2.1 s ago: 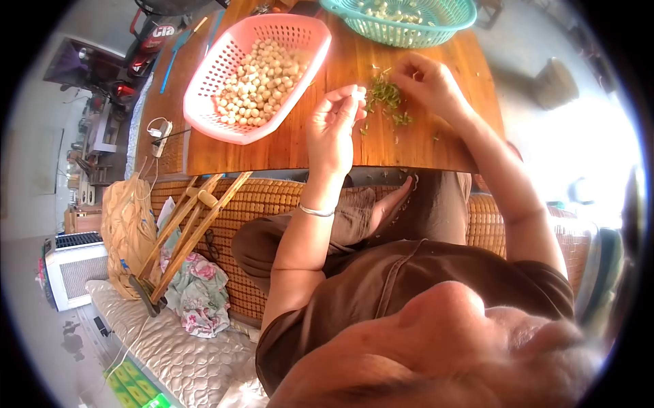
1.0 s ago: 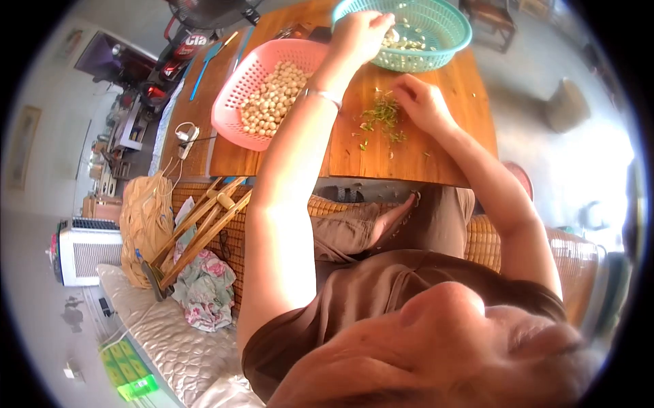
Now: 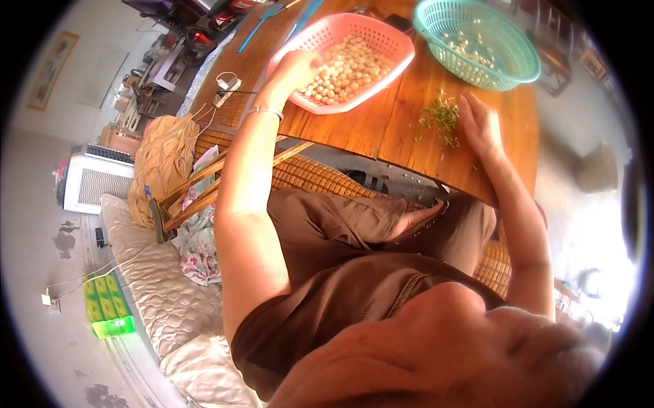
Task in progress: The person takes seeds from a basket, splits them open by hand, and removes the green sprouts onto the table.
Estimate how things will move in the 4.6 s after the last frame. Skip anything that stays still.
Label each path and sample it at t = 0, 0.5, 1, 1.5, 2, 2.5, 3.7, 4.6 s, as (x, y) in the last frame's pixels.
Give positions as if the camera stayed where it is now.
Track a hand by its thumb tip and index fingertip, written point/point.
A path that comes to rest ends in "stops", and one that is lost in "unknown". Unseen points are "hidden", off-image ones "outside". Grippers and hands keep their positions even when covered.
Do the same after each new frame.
pale lotus seed: hidden (425, 110) (436, 113) stops
left hand: (319, 66)/(320, 65) (420, 105)/(422, 98) (436, 118)/(432, 113) (434, 122)/(429, 116) (434, 121)/(430, 117) (436, 122)/(435, 116) stops
right hand: (460, 100)/(465, 105) (455, 107)/(453, 110) (443, 114)/(441, 112) (441, 116)/(440, 118) (443, 117)/(440, 119) (444, 120)/(447, 119) (440, 119)/(443, 114) (445, 123)/(447, 121)

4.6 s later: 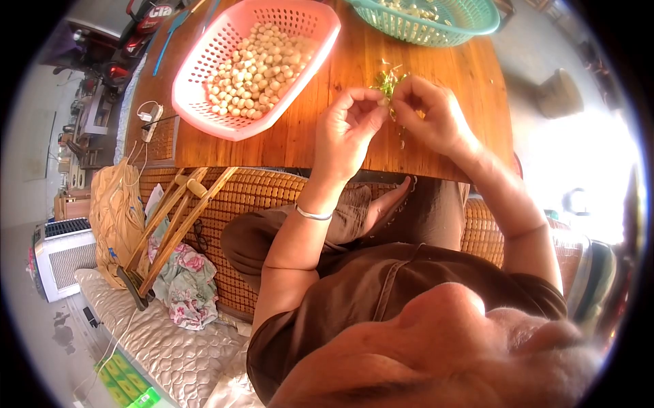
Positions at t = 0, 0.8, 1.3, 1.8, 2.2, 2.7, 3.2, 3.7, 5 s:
right hand: (399, 105)/(401, 102) (394, 100)/(396, 96) (393, 104)/(400, 98) (395, 99)/(402, 94) (398, 92)/(405, 88) (399, 90)/(398, 82) (404, 90)/(404, 82) (407, 88)/(408, 81) (397, 113)/(399, 101)

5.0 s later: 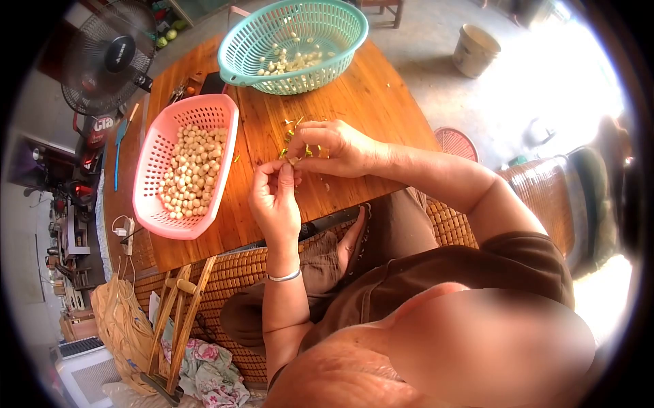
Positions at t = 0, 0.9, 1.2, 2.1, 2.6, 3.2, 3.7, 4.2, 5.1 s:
left hand: (289, 164)/(290, 165) (281, 165)/(286, 167) (277, 165)/(281, 167) (290, 164)/(286, 161) (290, 165)/(287, 162) (293, 166)/(289, 162) (297, 168)/(295, 164) (300, 172)/(297, 168) (277, 165)/(278, 152)

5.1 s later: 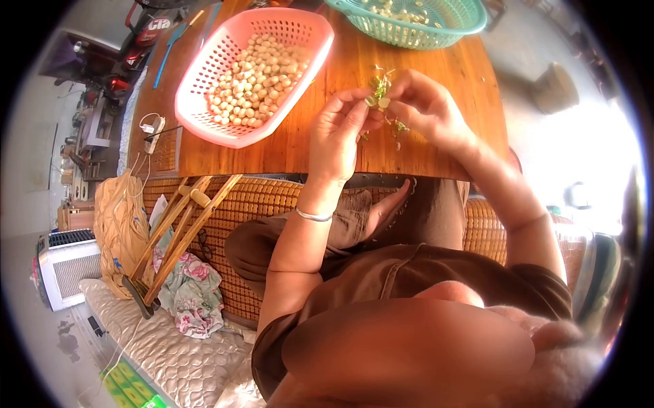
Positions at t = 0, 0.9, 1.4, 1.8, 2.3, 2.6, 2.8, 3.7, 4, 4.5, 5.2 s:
pale lotus seed: (376, 102) (378, 102) (378, 104) (375, 101) (365, 101) (380, 56) outside hidden hidden hidden hidden
left hand: (365, 103)/(369, 91) (375, 106)/(376, 97) (372, 106)/(373, 96) (371, 106)/(368, 98) (361, 105)/(357, 98) (375, 57)/(372, 53) outside (236, 76)/(236, 70) (247, 75)/(243, 70) (371, 108)/(367, 100) (377, 113)/(373, 104)
right hand: (392, 108)/(391, 101) (386, 110)/(385, 102) (387, 105)/(385, 100) (388, 103)/(386, 100) (400, 76)/(399, 71) (400, 73)/(402, 70) (402, 74)/(403, 70) (413, 74)/(407, 73) (403, 75)/(404, 70) (404, 93)/(404, 86) (389, 111)/(386, 102)

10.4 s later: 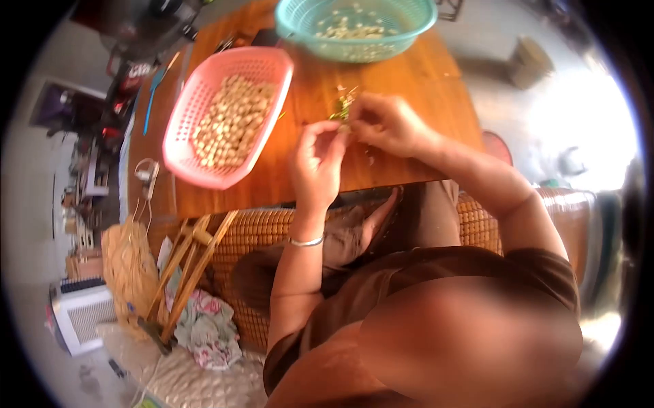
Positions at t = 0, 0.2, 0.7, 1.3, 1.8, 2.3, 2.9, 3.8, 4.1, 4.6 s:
right hand: (355, 127)/(355, 120) (354, 124)/(357, 119) (358, 119)/(357, 116) (359, 106)/(355, 100) (358, 113)/(360, 109) (358, 115)/(361, 109) (356, 124)/(359, 119) (351, 129)/(350, 126) stops

